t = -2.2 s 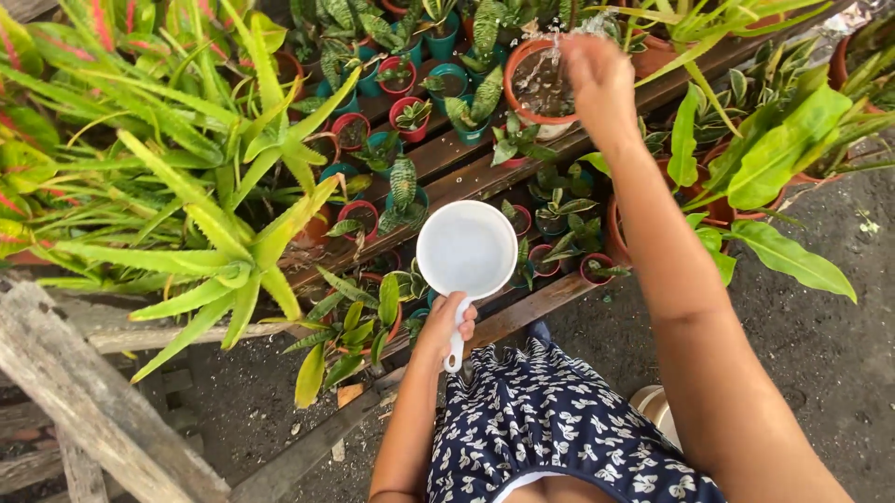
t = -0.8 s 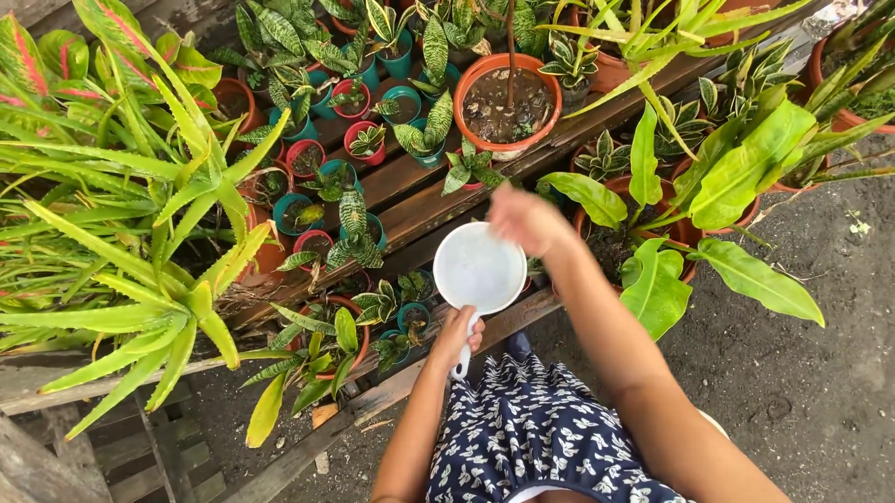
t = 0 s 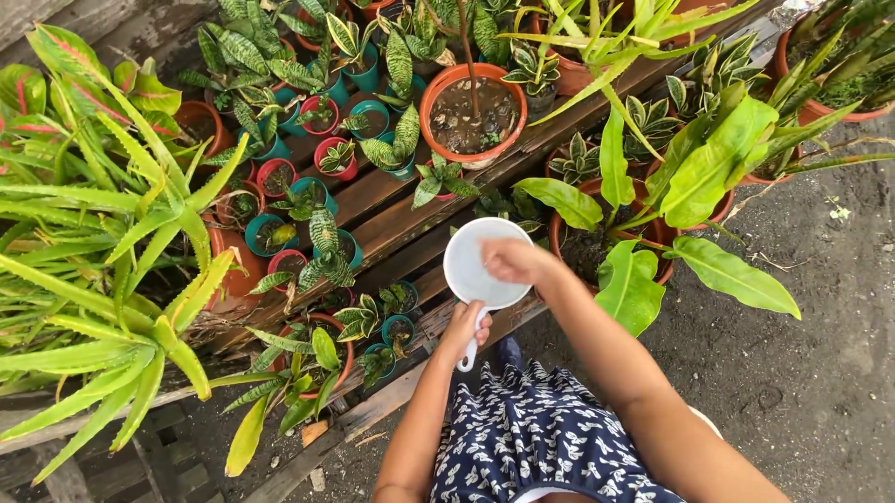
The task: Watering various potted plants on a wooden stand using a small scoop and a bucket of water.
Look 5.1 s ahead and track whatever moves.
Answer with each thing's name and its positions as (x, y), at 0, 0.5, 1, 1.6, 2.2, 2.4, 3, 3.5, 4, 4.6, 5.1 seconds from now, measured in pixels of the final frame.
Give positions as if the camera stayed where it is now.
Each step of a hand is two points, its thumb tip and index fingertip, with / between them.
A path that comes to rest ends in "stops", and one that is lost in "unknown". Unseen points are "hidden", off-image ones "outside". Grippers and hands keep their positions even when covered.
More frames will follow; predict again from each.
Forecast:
white plastic water scoop: (488, 265) (503, 262) (515, 265) (528, 266) (530, 272) (537, 276) (547, 270) (552, 269) (545, 273) (543, 279) (536, 286)
left hand: (485, 300)/(489, 310) (498, 296)/(501, 307) (507, 299)/(508, 312) (514, 300)/(515, 314) (512, 305)/(510, 318) (523, 306)/(521, 319) (533, 302)/(529, 311) (540, 298)/(537, 312) (533, 301)/(532, 315) (531, 311)/(531, 324) (523, 317)/(523, 330)
right hand: (486, 253)/(495, 260) (518, 256)/(510, 245) (565, 207)/(570, 232) (511, 263)/(515, 267) (610, 217)/(608, 219) (542, 265)/(543, 271) (654, 194)/(640, 206) (529, 273)/(536, 278) (631, 220)/(622, 227) (545, 258)/(545, 282) (526, 278)/(528, 275)

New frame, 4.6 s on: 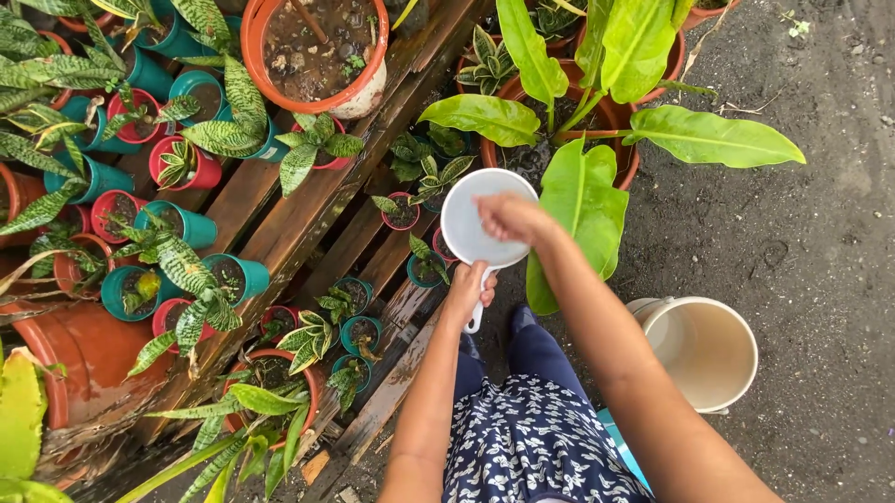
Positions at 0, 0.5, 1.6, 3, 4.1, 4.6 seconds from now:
white plastic water scoop: (489, 219) (483, 231) (445, 248) (427, 263) (415, 266) (364, 267)
left hand: (488, 262)/(494, 276) (480, 273)/(486, 288) (450, 287)/(456, 309) (434, 301)/(442, 323) (422, 307)/(430, 326) (375, 311)/(388, 319)
right hand: (479, 194)/(490, 223) (467, 226)/(470, 221) (431, 257)/(446, 266) (421, 202)/(422, 202) (408, 265)/(421, 264) (263, 64)/(248, 59)

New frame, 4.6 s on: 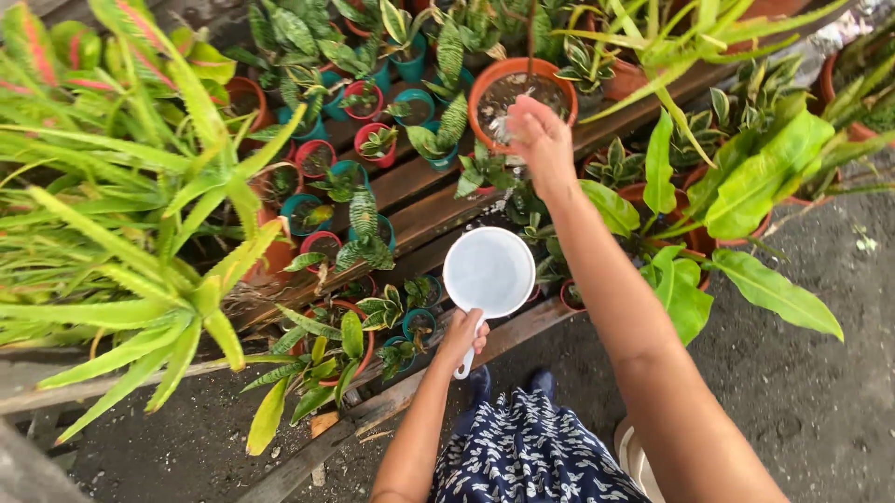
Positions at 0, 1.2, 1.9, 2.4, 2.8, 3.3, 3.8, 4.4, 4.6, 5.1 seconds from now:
white plastic water scoop: (488, 272) (418, 286) (409, 300) (436, 244) (483, 213) (565, 191) (401, 168) (634, 193) (674, 202) (768, 165)
left hand: (484, 307)/(487, 318) (446, 324)/(446, 325) (444, 331)/(442, 335) (474, 301)/(469, 300) (535, 299)/(521, 297) (417, 249)/(419, 247) (345, 229)/(343, 223) (387, 179)/(384, 175) (460, 180)/(460, 180) (622, 150)/(626, 158)
right hand: (519, 122)/(509, 115) (416, 292)/(428, 286) (414, 287)/(433, 252) (458, 266)/(454, 269) (481, 272)/(479, 280) (559, 254)/(556, 255) (431, 236)/(431, 246) (608, 264)/(602, 261) (631, 275)/(627, 277) (725, 236)/(717, 237)

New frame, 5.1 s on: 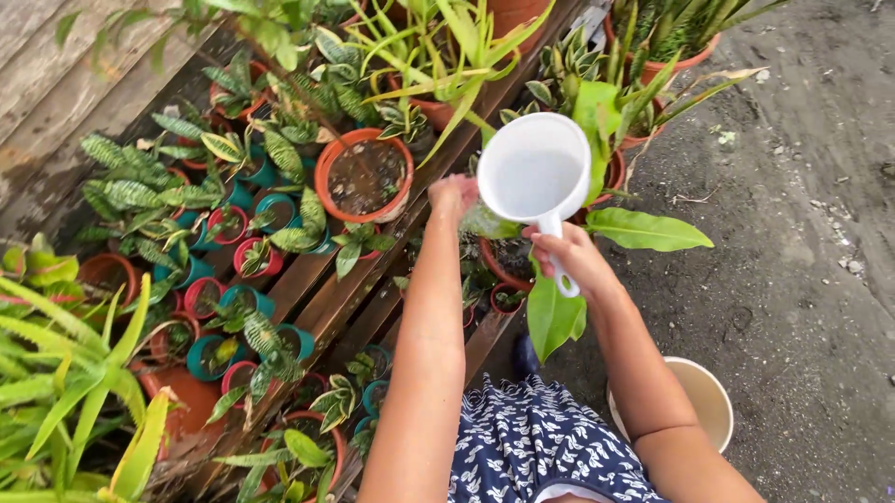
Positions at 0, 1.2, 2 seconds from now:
white plastic water scoop: (536, 170) (783, 125) (732, 34)
left hand: (457, 180)/(466, 183) (496, 53)/(505, 78) (551, 62)/(549, 64)
right hand: (533, 238)/(532, 240) (731, 191)/(723, 197) (706, 120)/(690, 113)

